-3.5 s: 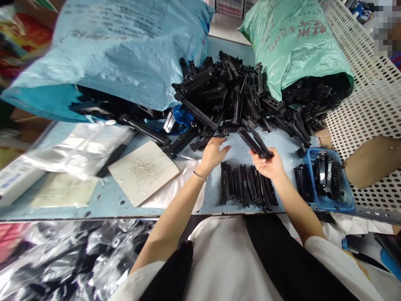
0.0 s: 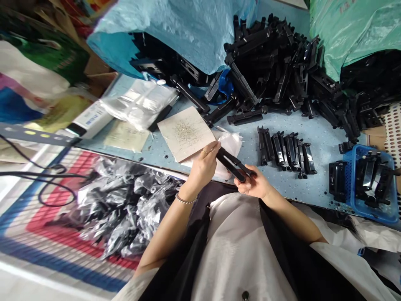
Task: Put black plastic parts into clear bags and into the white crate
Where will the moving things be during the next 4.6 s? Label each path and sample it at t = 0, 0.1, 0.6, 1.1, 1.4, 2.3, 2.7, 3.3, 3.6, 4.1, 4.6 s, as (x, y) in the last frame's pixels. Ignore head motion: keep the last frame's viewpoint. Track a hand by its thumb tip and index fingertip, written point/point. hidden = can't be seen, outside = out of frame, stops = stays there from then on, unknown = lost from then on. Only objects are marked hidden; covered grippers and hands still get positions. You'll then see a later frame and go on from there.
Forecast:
pair of black plastic parts: (234, 165) (237, 161) (176, 203) hidden hidden hidden hidden hidden hidden hidden hidden
pair of black plastic parts: (266, 146) (266, 146) (266, 146) (262, 143) (256, 150) (211, 182) hidden hidden hidden hidden hidden
pair of black plastic parts: (280, 150) (280, 150) (280, 150) (280, 150) (280, 150) (280, 150) (278, 154) (245, 162) (235, 168) (243, 169) (199, 216)
small clear plastic bag: (222, 152) (226, 153) (176, 189) hidden hidden hidden hidden hidden hidden hidden hidden
small clear plastic bag: hidden hidden hidden (224, 150) (225, 153) (211, 172) hidden hidden hidden hidden hidden
small clear plastic bag: hidden hidden hidden hidden hidden hidden hidden (224, 154) (225, 152) (231, 151) (204, 205)
left hand: (215, 159)/(225, 145) (224, 170)/(236, 156) (179, 209)/(185, 194) (229, 157)/(228, 158) (222, 151)/(221, 153) (216, 202)/(224, 189) (181, 174)/(184, 169) (220, 155)/(221, 153) (217, 161)/(227, 152) (226, 182)/(236, 168) (183, 207)/(192, 200)
right hand: (245, 164)/(237, 174) (243, 162)/(237, 171) (248, 169)/(245, 161) (267, 153)/(269, 150) (260, 162)/(258, 164) (238, 185)/(232, 177) (281, 147)/(265, 145) (251, 174)/(253, 175) (240, 176)/(237, 178) (244, 175)/(240, 178) (254, 179)/(246, 169)

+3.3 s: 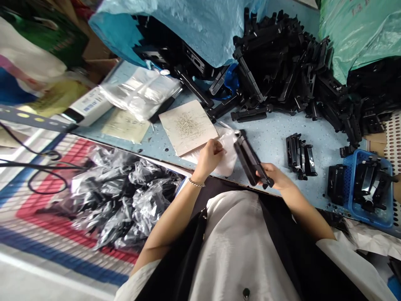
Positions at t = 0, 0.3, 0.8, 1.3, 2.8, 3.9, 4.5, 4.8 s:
pair of black plastic parts: (250, 160) (238, 166) (247, 167) (204, 212) hidden hidden hidden hidden
pair of black plastic parts: (294, 153) (294, 153) (294, 153) (294, 153) (244, 159) hidden hidden hidden
pair of black plastic parts: (308, 161) (308, 161) (308, 161) (308, 161) (308, 161) (308, 161) (293, 157) (256, 164)
small clear plastic bag: (226, 151) (228, 149) (234, 148) (205, 201) hidden hidden hidden hidden
left hand: (222, 151)/(223, 149) (219, 158)/(230, 149) (228, 179)/(239, 166) (184, 202)/(193, 195) (218, 156)/(223, 140) (167, 179)/(169, 176) (224, 151)/(224, 157) (221, 152)/(223, 153)
right hand: (253, 172)/(254, 174) (241, 174)/(238, 176) (245, 173)/(242, 176) (255, 178)/(247, 168) (243, 171)/(238, 172) (271, 161)/(266, 156) (294, 165)/(293, 167) (255, 170)/(252, 174)

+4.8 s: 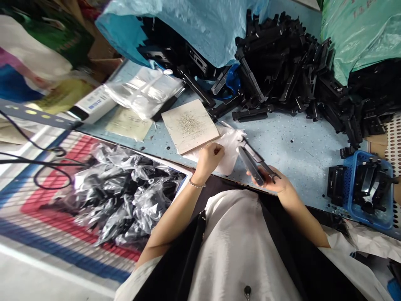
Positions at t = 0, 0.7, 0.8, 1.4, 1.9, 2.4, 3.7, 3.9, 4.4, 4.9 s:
pair of black plastic parts: (256, 163) (252, 156) (248, 157) (236, 162) (189, 189) hidden hidden hidden hidden hidden
pair of black plastic parts: hidden hidden hidden hidden hidden hidden (313, 164) (296, 155) (314, 161) (314, 161)
small clear plastic bag: (227, 150) (227, 149) (226, 147) (227, 149) (190, 178) hidden hidden hidden hidden hidden
left hand: (222, 151)/(224, 152) (216, 158)/(226, 149) (215, 158)/(226, 153) (222, 168)/(234, 148) (197, 204)/(206, 196) (192, 180)/(192, 185) (267, 155)/(266, 147) (264, 156)/(263, 147) (273, 147)/(273, 141) (286, 143)/(280, 151)
right hand: (255, 169)/(252, 173) (250, 164)/(243, 163) (249, 164)/(241, 165) (236, 165)/(234, 169) (240, 180)/(235, 176) (256, 137)/(250, 130) (262, 180)/(265, 184) (274, 152)/(273, 159) (310, 112)/(297, 121) (287, 138)/(284, 138)

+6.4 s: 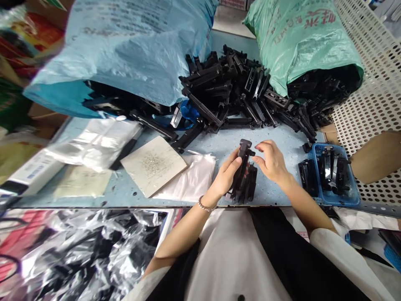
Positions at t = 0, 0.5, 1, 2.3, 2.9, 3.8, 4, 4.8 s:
pair of black plastic parts: (242, 166) (228, 161) (236, 178) (251, 161) stops
pair of black plastic parts: hidden hidden (253, 110) (240, 159) (216, 170) (234, 179) (238, 155) (238, 155)
pair of black plastic parts: hidden hidden hidden hidden hidden (249, 132) (234, 155) (230, 168)
left hand: (241, 157)/(245, 150) (229, 152)/(229, 146) (230, 169)/(230, 161) (243, 157)/(244, 161) (217, 166)/(216, 162) (236, 167)/(227, 153) (237, 158)/(233, 146) (229, 160)/(230, 153)
right hand: (250, 157)/(252, 157) (231, 181)/(234, 182) (258, 124)/(263, 115) (250, 144)/(248, 153) (236, 149)/(233, 150) (250, 144)/(256, 142) (244, 167)/(249, 162) (230, 198)/(238, 193)

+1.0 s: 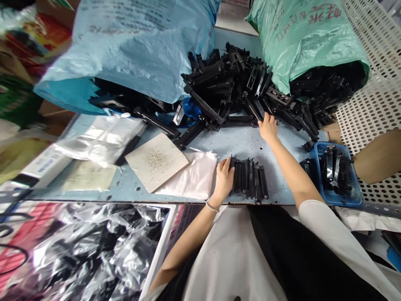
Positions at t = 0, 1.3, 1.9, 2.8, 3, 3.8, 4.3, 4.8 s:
pair of black plastic parts: (237, 176) (248, 161) stops
pair of black plastic parts: (255, 109) (241, 156) (217, 168) (234, 177) (239, 153) stops
pair of black plastic parts: hidden hidden hidden (251, 130) (234, 152) (230, 165) (226, 175) (224, 164)
left hand: (231, 167)/(231, 158) (243, 154)/(245, 159) (217, 163)/(217, 159) (237, 165)/(228, 151) (238, 155)/(234, 143) (229, 158)/(231, 150) (226, 169)/(223, 161) unknown
right hand: (260, 122)/(265, 114) (250, 141)/(249, 150) (237, 146)/(234, 148) (251, 142)/(258, 140) (245, 165)/(250, 159) (230, 195)/(238, 191) (259, 179)/(261, 164) (232, 188)/(230, 172)

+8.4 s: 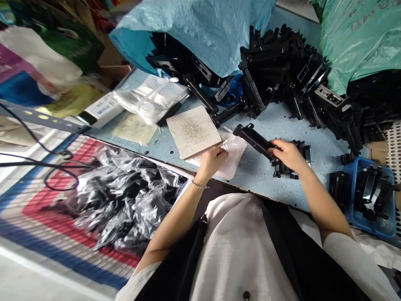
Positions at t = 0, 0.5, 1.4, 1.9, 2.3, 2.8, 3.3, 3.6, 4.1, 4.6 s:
pair of black plastic parts: (296, 157) (296, 157) (296, 157) (296, 157) (296, 157) (296, 157) (296, 157) (296, 157) (277, 159) (254, 162)
pair of black plastic parts: (281, 165) (281, 165) (281, 157) (267, 160) (241, 169) (244, 167) (224, 179) (141, 194) hidden hidden
pair of black plastic parts: (255, 141) (240, 172) hidden hidden hidden hidden hidden hidden hidden hidden
small clear plastic bag: hidden hidden hidden (231, 154) (231, 152) (240, 160) (219, 172) (152, 192) hidden hidden
left hand: (226, 154)/(226, 157) (222, 168)/(236, 157) (172, 171)/(173, 170) (229, 156)/(227, 158) (223, 161)/(233, 151) (241, 190)/(254, 176) (233, 195)/(236, 180) (142, 189)/(141, 182) (222, 163)/(221, 161) (223, 157)/(226, 156)
right hand: (266, 152)/(264, 151) (244, 179)/(244, 181) (281, 163)/(286, 161) (273, 167)/(271, 163) (242, 179)/(241, 180) (245, 175)/(247, 177) (230, 188)/(221, 188) (263, 174)/(253, 167) unknown

